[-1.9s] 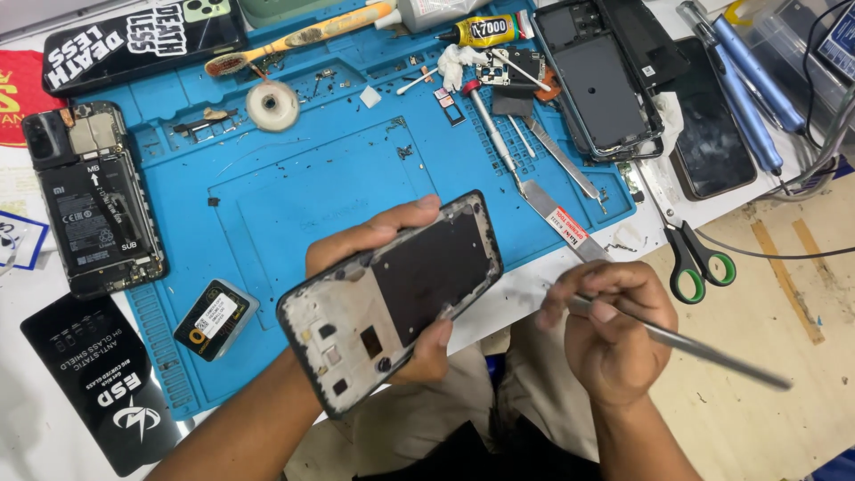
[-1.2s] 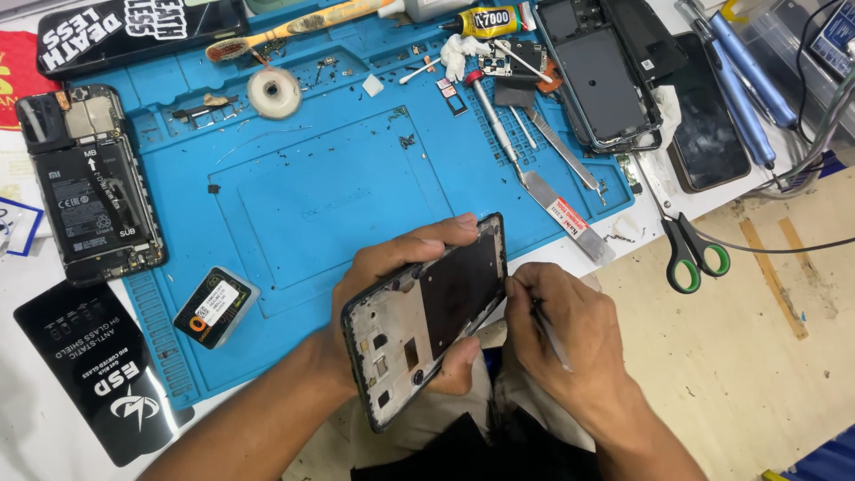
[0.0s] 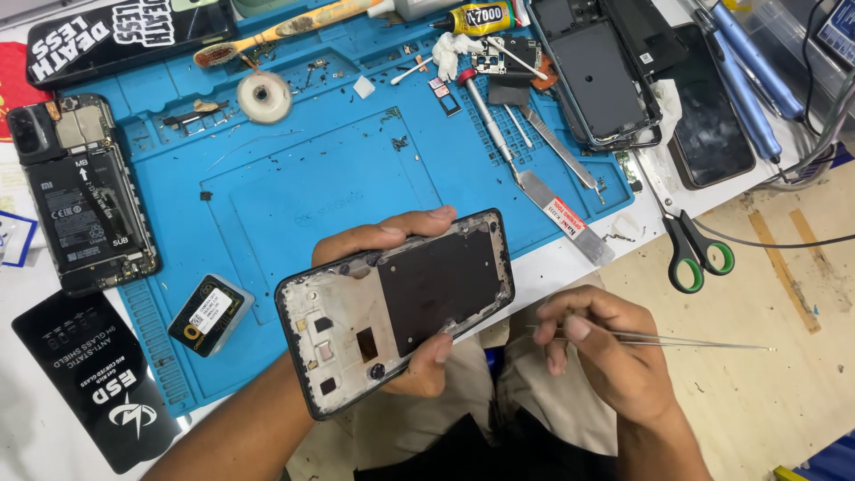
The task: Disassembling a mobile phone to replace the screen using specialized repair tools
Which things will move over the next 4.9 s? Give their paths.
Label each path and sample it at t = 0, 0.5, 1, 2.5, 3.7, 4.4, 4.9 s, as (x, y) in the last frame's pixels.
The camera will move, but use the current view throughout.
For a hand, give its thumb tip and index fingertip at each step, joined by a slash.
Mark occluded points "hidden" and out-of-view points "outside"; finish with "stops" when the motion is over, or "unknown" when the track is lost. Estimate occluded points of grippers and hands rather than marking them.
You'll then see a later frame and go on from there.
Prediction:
black and silver phone midframe: (397, 310) (397, 270) (389, 255) (400, 262) stops
long metal tweezers: (651, 339) (635, 316) (561, 302) (534, 300) (555, 301) (538, 299) (531, 295)
left hand: (444, 327)/(392, 241) (431, 286)/(398, 206) (415, 271)/(394, 197) (434, 285)/(406, 207) stops
right hand: (571, 322)/(543, 316) (549, 282)/(565, 276) (503, 256)/(515, 256) (489, 251)/(500, 269) (494, 263)/(506, 271) (488, 252)/(501, 271) (479, 249)/(497, 264)

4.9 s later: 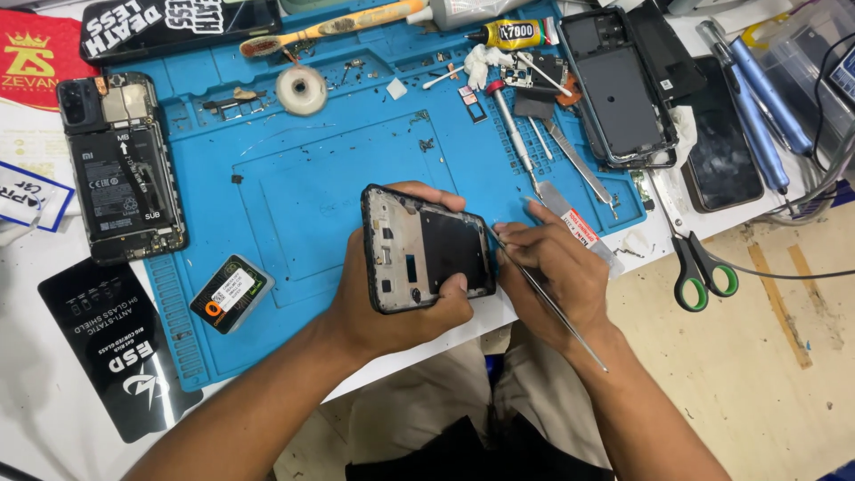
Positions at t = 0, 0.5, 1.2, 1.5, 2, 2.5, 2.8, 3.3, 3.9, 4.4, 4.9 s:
black and silver phone midframe: (429, 250) (409, 228) (413, 222) (413, 222) (410, 215) (409, 224) (403, 221) (404, 225) (403, 230) stops
long metal tweezers: (548, 298) (549, 338) (522, 366) (538, 357) (543, 360) (549, 350) (544, 350) (547, 338) (550, 343) (536, 330) (523, 312)
left hand: (460, 280)/(439, 203) (429, 241)/(429, 188) (418, 197)/(438, 187) (416, 201)/(436, 186) (391, 189)/(388, 213) (385, 197)/(352, 107) (382, 191)/(355, 119) (385, 195)/(351, 125) (383, 198)/(350, 130) (382, 202)/(344, 131) (382, 206)/(343, 131)
right hand: (500, 251)/(517, 266) (503, 286)/(513, 300) (486, 303)/(494, 321) (493, 305)/(507, 321) (491, 308)/(497, 318) (500, 304)/(511, 317) (493, 303)/(504, 315) (494, 297)/(508, 309) (495, 300)/(509, 315) (484, 286)/(494, 299) (469, 270)/(480, 283)

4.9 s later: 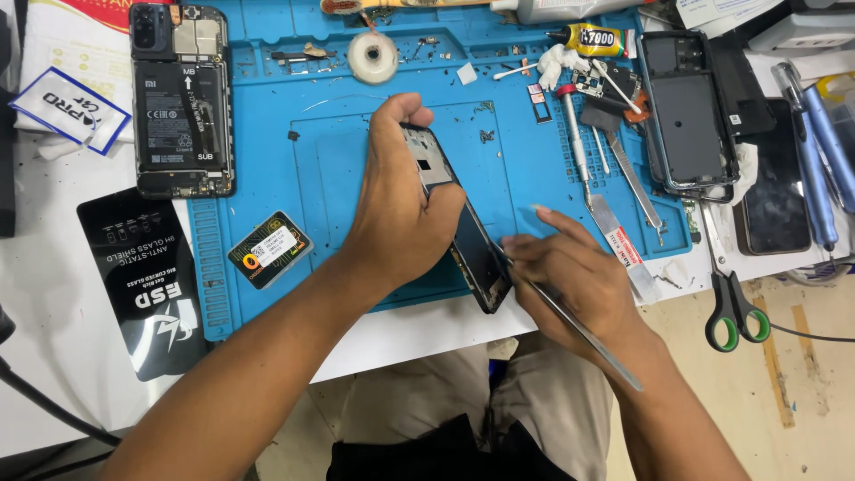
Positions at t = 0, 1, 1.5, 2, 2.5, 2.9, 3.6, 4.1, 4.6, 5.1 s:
black and silver phone midframe: (454, 216) (457, 218) (455, 223) (463, 253) (468, 269) (468, 272) (480, 278) (492, 279) (515, 277) (509, 298)
long metal tweezers: (568, 318) (587, 345) (713, 318) (584, 332) (555, 334) (577, 327) (588, 317) (559, 338) (571, 346) (571, 318)
left hand: (442, 187)/(418, 104) (444, 188)/(421, 108) (438, 192)/(427, 107) (439, 228)/(437, 130) (443, 241)/(452, 137) (449, 242)/(464, 143) (467, 247)/(476, 153) (477, 253)/(487, 161) (496, 252)/(488, 153) (494, 265)/(506, 176)
right hand: (518, 267)/(527, 282) (535, 294)/(538, 304) (604, 269)/(611, 269) (522, 338)/(516, 313) (525, 291)/(549, 343) (519, 322)/(518, 311) (550, 309)/(521, 304) (529, 308)/(521, 329) (531, 337)/(518, 311) (548, 281)/(546, 362)

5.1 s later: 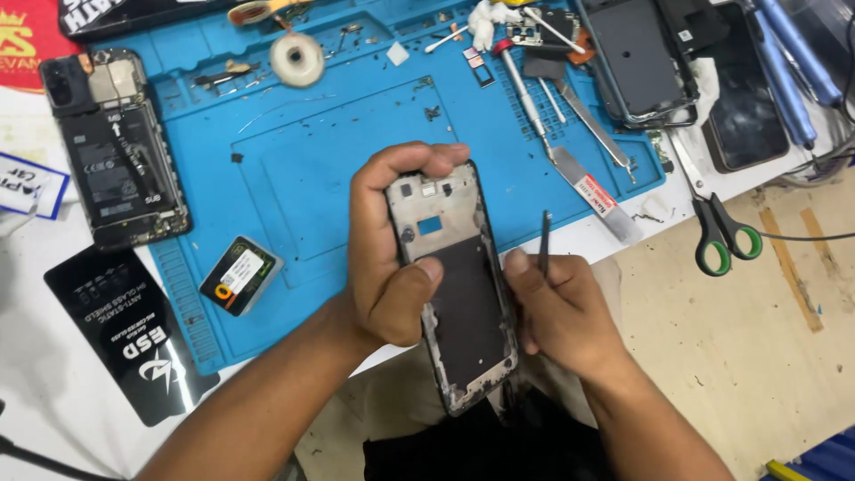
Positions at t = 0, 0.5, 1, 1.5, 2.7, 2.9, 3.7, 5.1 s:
black and silver phone midframe: (453, 283) (417, 247) (414, 221) (415, 219) (416, 221) (420, 221) stops
long metal tweezers: (542, 283) (653, 262) (583, 306) (578, 313) (531, 277) (517, 256) (505, 243) (514, 241)
left hand: (429, 254)/(426, 159) (389, 226)/(368, 123) (386, 186)/(357, 106) (389, 182)/(358, 104) (390, 186)/(361, 105) (392, 187)/(362, 106) stops
right hand: (512, 251)/(527, 332) (688, 238)/(602, 244) (531, 284)/(543, 284) (526, 290)/(540, 294) (493, 256)/(499, 261) (486, 237)/(487, 241) (479, 226)/(477, 231) (472, 219)/(485, 221)

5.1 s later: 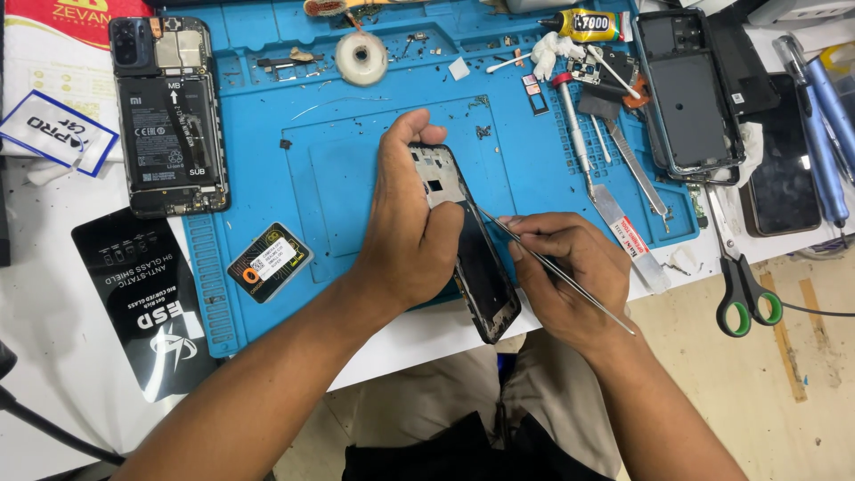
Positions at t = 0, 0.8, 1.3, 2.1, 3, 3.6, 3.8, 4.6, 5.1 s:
long metal tweezers: (556, 270) (542, 275) (526, 247) (533, 246) (523, 233) (532, 238) (524, 219) (558, 298) (546, 277)
right hand: (516, 242)/(529, 246) (510, 249)/(521, 256) (500, 222)/(505, 226) (506, 223)/(511, 230) (497, 212)/(501, 216) (503, 215)/(511, 224) (492, 196)/(504, 205) (526, 270)/(532, 277) (515, 248)/(528, 257)

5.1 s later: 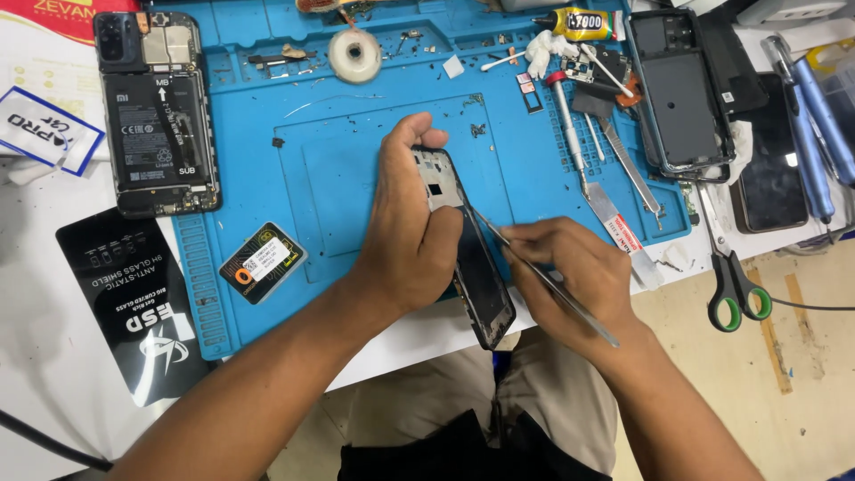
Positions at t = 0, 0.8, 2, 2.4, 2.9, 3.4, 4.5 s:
black and silver phone midframe: (462, 244) (455, 250) (446, 249) (445, 250) (445, 250) (446, 251) (473, 290)
long metal tweezers: (544, 277) (558, 278) (528, 273) (522, 260) (524, 282) (502, 234) (587, 253)
left hand: (441, 206)/(427, 124) (436, 210)/(441, 146) (420, 208)/(431, 149) (419, 207)/(429, 149) (417, 205)/(425, 147) (417, 203)/(423, 145) (466, 253)/(516, 196)
right hand: (512, 248)/(525, 257) (511, 248)/(533, 253) (489, 236)/(507, 245) (479, 221)/(498, 227) (484, 244)/(500, 252) (469, 195)/(483, 207) (545, 222)/(536, 253)

